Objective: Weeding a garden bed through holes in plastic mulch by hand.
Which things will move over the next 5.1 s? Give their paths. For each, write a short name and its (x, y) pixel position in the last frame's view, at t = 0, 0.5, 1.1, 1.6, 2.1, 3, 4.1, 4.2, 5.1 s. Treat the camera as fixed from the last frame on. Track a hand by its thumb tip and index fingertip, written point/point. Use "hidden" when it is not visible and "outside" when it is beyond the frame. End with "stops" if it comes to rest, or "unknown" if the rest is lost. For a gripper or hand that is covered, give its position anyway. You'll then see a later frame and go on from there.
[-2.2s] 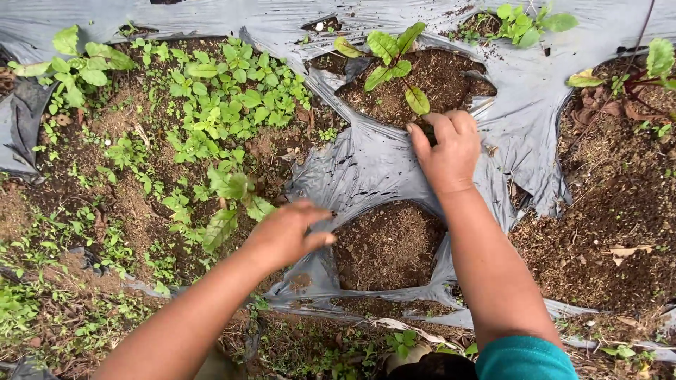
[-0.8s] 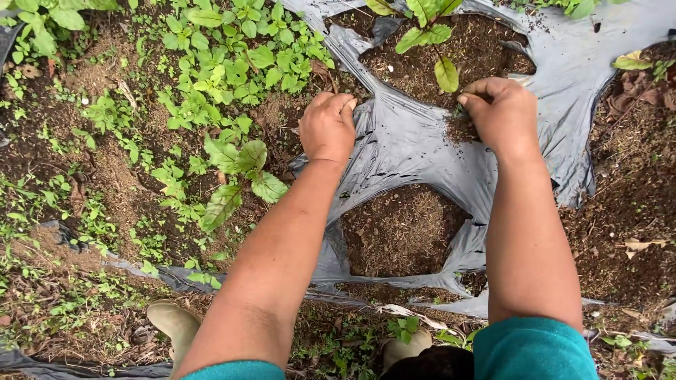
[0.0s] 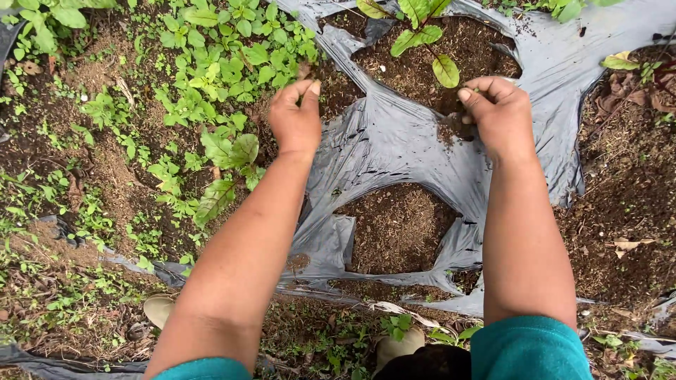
weed sprig with yellow leaf: (169, 179) (169, 179) (169, 179) (169, 179) (185, 183) (185, 173) (181, 295) stops
left hand: (313, 92)/(313, 86) (324, 259)/(327, 252) (169, 306)/(170, 296) (125, 208)/(124, 178) (140, 186)/(159, 165) (122, 183)/(135, 168) (136, 209)/(139, 196) (134, 212)/(140, 197) (123, 216)/(126, 205)
right hand: (459, 91)/(462, 88) (422, 86)/(435, 84) (346, 251)/(344, 244) (230, 264)/(232, 237) (183, 211)/(182, 201) (178, 201)/(175, 197) (158, 206)/(163, 203) (156, 195)/(157, 194) (160, 172)/(156, 165)

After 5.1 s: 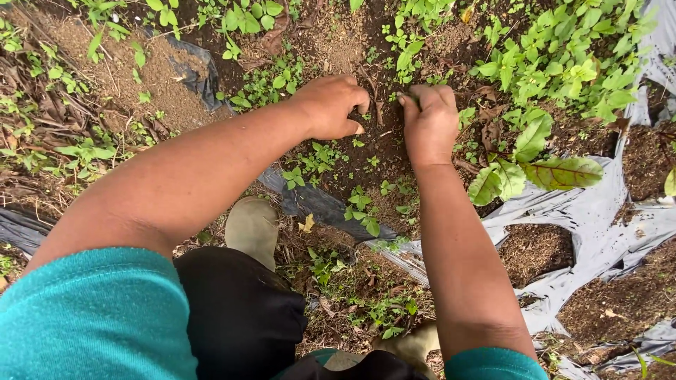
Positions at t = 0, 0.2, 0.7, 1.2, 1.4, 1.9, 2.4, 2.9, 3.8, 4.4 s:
bunch of small green weeds: (425, 93) (463, 96) (471, 97) (428, 87) (412, 74) (437, 94) (435, 67) (393, 63) (428, 100) (393, 147)
leafy green weed sprig: (407, 55) (407, 55) (407, 55) (397, 22) (403, 31) (396, 20) (380, 56) (383, 36) (387, 50) (388, 71)
left hand: (356, 129)/(360, 116) (358, 126)/(359, 113) (394, 53)/(420, 29) (393, 27)/(379, 31) (395, 42)/(400, 25) (379, 16)/(378, 33) (375, 67)/(377, 55) (366, 38)/(377, 39) (375, 47)/(402, 36) (391, 77)/(394, 80)
right hand: (406, 100)/(414, 92) (459, 90)/(459, 88) (467, 106)/(469, 107) (409, 93)/(425, 69) (406, 72)/(401, 68) (426, 88)/(429, 84) (424, 64)/(422, 60) (388, 63)/(391, 47) (414, 96)/(417, 96) (386, 153)/(387, 157)

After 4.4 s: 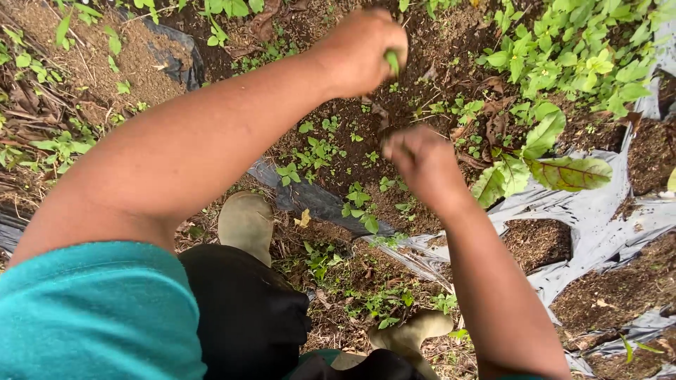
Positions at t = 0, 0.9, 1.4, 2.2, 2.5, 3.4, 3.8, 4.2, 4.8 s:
bunch of small green weeds: (395, 146) hidden hidden (499, 125) (448, 124) (544, 117) (475, 93) (337, 299) hidden
left hand: (395, 68)/(398, 72) (382, 57)/(384, 65) (389, 92)/(388, 95) (402, 141)/(421, 113) (404, 137)/(419, 112) (399, 139)/(417, 114) stops
right hand: (388, 151)/(388, 156) (431, 87)/(429, 87) (417, 131)/(412, 133) (483, 112)/(485, 112) (425, 111)/(456, 86) (515, 96)/(515, 95) (473, 98)/(478, 97) (391, 268)/(384, 238) (491, 153)/(487, 153)

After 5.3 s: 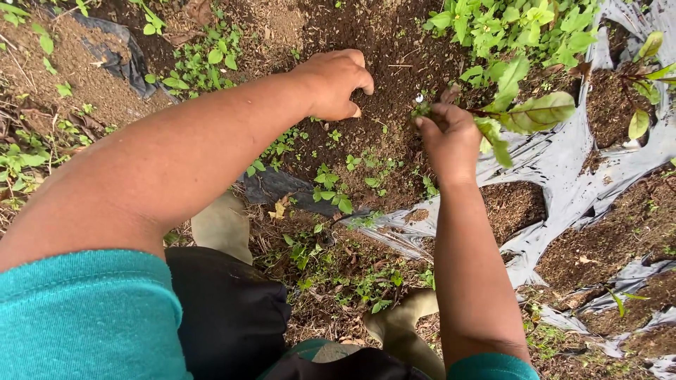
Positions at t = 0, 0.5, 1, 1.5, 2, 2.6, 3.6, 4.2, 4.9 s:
left hand: (358, 118)/(371, 92) (357, 119)/(371, 92) (354, 121)/(369, 95) (352, 120)/(367, 93) (374, 114)/(380, 93) (468, 172)/(460, 136) (433, 205)/(432, 186) (431, 171)/(427, 166) (407, 165)/(404, 168)
right hand: (417, 121)/(422, 109) (417, 95)/(439, 56) (412, 154)/(414, 130) (465, 97)/(453, 91) (438, 160)/(426, 123) (471, 300)/(463, 276) (445, 153)/(441, 150) (430, 191)/(429, 183) (436, 192)/(433, 191)

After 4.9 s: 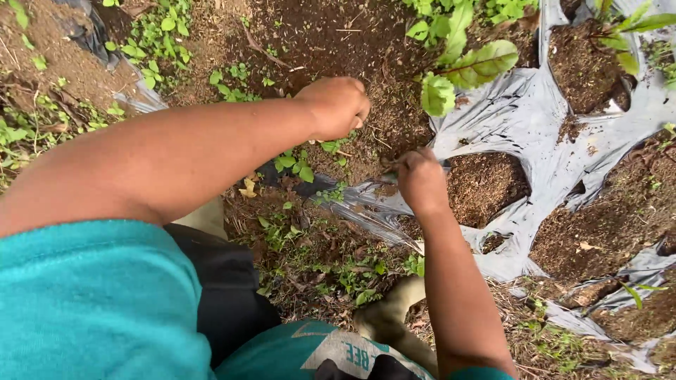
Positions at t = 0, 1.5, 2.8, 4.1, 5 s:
broad-leaved weed seedling: (295, 164) (295, 164) (295, 164) (288, 111) (241, 103)
left hand: (357, 123)/(355, 128) (325, 116)/(322, 119) (275, 94)/(300, 97) (243, 37)/(258, 51) (218, 68)/(216, 69)
right hand: (404, 164)/(401, 164) (336, 142)/(352, 122) (292, 183)/(293, 130) (281, 108)/(285, 101) (238, 101)/(236, 100)

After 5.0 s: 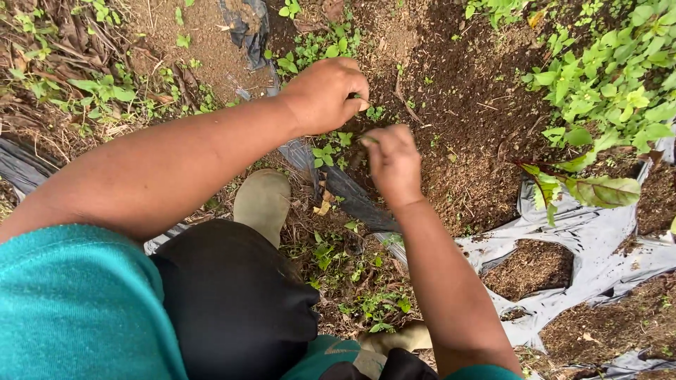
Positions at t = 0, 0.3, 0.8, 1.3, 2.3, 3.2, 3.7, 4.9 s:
broad-leaved weed seedling: (368, 141) (393, 137) (401, 128) (380, 127) (357, 147) (357, 275) hidden hidden
left hand: (365, 106)/(362, 106) (365, 113)/(365, 107) (357, 129)/(370, 105) (360, 111)/(374, 97) (356, 103)/(370, 86) (401, 134)/(420, 93) (423, 112)/(418, 107) (434, 146)/(413, 140)
right hand: (367, 140)/(365, 138) (376, 154)/(401, 119) (396, 129)/(394, 128) (374, 123)/(371, 121) (357, 140)/(348, 132) (366, 282)/(360, 248) (432, 153)/(452, 135) (415, 251)/(433, 216)

